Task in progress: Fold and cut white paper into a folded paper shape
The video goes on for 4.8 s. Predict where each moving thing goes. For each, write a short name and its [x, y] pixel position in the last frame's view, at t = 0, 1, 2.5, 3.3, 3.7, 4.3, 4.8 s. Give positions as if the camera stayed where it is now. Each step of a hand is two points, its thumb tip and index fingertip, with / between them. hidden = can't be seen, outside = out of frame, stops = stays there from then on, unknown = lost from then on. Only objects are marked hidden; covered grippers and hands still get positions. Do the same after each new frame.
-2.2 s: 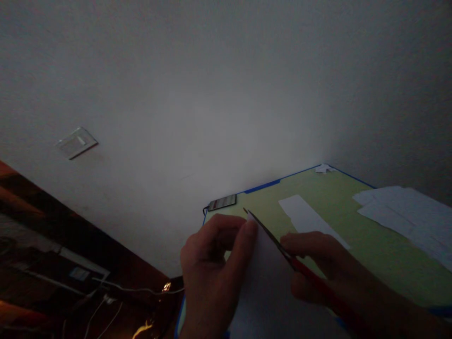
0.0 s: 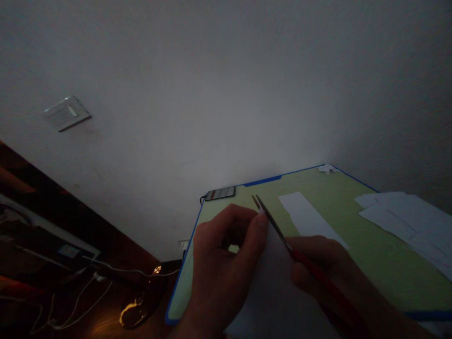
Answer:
folded white paper triangle: [274, 297] [271, 290] [264, 264] [256, 244] [257, 259] [257, 238] [258, 247]
red-handled scissors: [297, 256] [295, 257] hidden [310, 236] [306, 243] [299, 243] [295, 237]
left hand: [267, 218]/[266, 233] [264, 219]/[264, 236] [232, 207]/[229, 211] [235, 196]/[233, 199] [239, 193]/[238, 194] [252, 193]/[247, 195] [256, 195]/[253, 200]

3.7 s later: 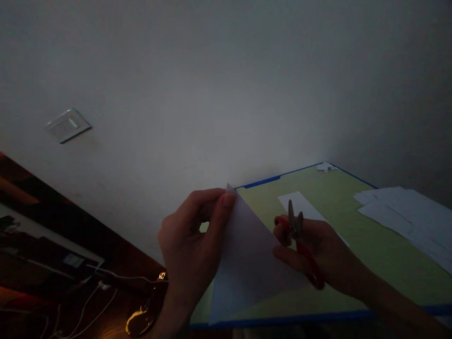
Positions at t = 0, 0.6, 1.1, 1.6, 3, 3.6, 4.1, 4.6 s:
folded white paper triangle: [246, 264] [249, 242] [250, 251] [248, 252] [249, 261] [246, 255] [245, 259] [245, 261]
red-handled scissors: [300, 245] [292, 244] [288, 239] [285, 240] [297, 241] [289, 242] [285, 242] [284, 242]
left hand: [228, 198]/[228, 198] [241, 197]/[237, 199] [245, 199]/[243, 204] [243, 194]/[240, 199] [263, 210]/[249, 200] [256, 210]/[251, 207] stops
right hand: [271, 248]/[278, 248] [268, 256]/[270, 248] [263, 253]/[275, 257] [261, 251]/[275, 260] [268, 257]/[266, 254] [265, 251]/[271, 261] [260, 252]/[270, 261] [259, 251]/[268, 261]

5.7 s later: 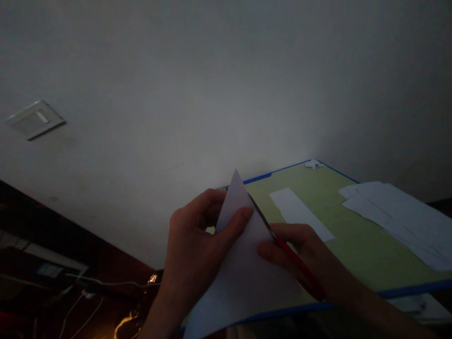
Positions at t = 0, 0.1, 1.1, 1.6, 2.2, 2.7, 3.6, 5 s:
right hand: [253, 249]/[265, 262] [253, 250]/[272, 265] [255, 248]/[280, 269] [255, 253]/[274, 266] [256, 253]/[277, 266] [258, 252]/[284, 274] [256, 254]/[281, 270] [262, 255]/[274, 268]

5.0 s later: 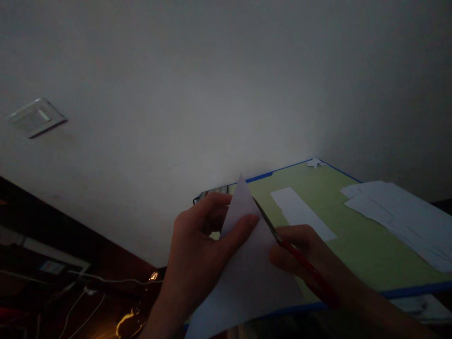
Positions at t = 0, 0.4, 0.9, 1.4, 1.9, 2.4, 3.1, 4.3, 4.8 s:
right hand: [264, 256]/[275, 269] [264, 256]/[275, 270] [263, 257]/[277, 271] [262, 254]/[275, 271] [260, 254]/[273, 273] [263, 249]/[270, 266] [266, 253]/[276, 276] [264, 249]/[279, 279] [267, 250]/[272, 273]

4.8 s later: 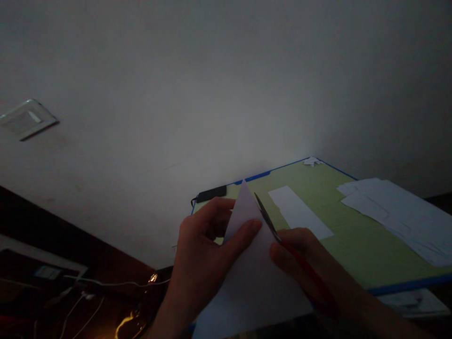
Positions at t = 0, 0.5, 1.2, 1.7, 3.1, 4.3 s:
folded white paper triangle: [251, 281] [249, 277] [253, 285] [253, 287] [233, 239] [230, 220]
red-handled scissors: [285, 246] [283, 246] [293, 233] [308, 252] [302, 212] [277, 182]
left hand: [261, 220]/[250, 214] [259, 219]/[248, 213] [262, 232]/[249, 226] [257, 263]/[241, 262] [236, 196]/[234, 197] [225, 198]/[220, 192]
right hand: [268, 250]/[273, 271] [267, 250]/[269, 260] [272, 225]/[277, 257] [294, 270]/[284, 256] [285, 218]/[293, 224] [281, 192]/[277, 185]

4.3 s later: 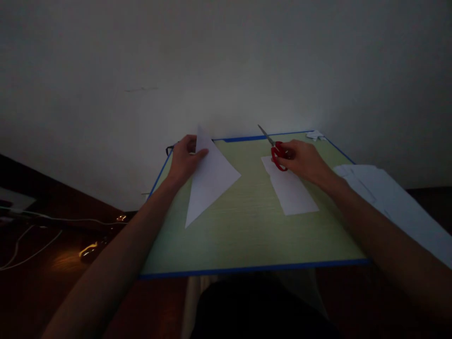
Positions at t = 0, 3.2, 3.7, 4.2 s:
folded white paper triangle: [209, 179] [218, 201] stops
red-handled scissors: [274, 148] [256, 172] stops
left hand: [208, 153]/[203, 143] [225, 165]/[225, 165] [228, 174]/[228, 167] [209, 160]/[204, 150]

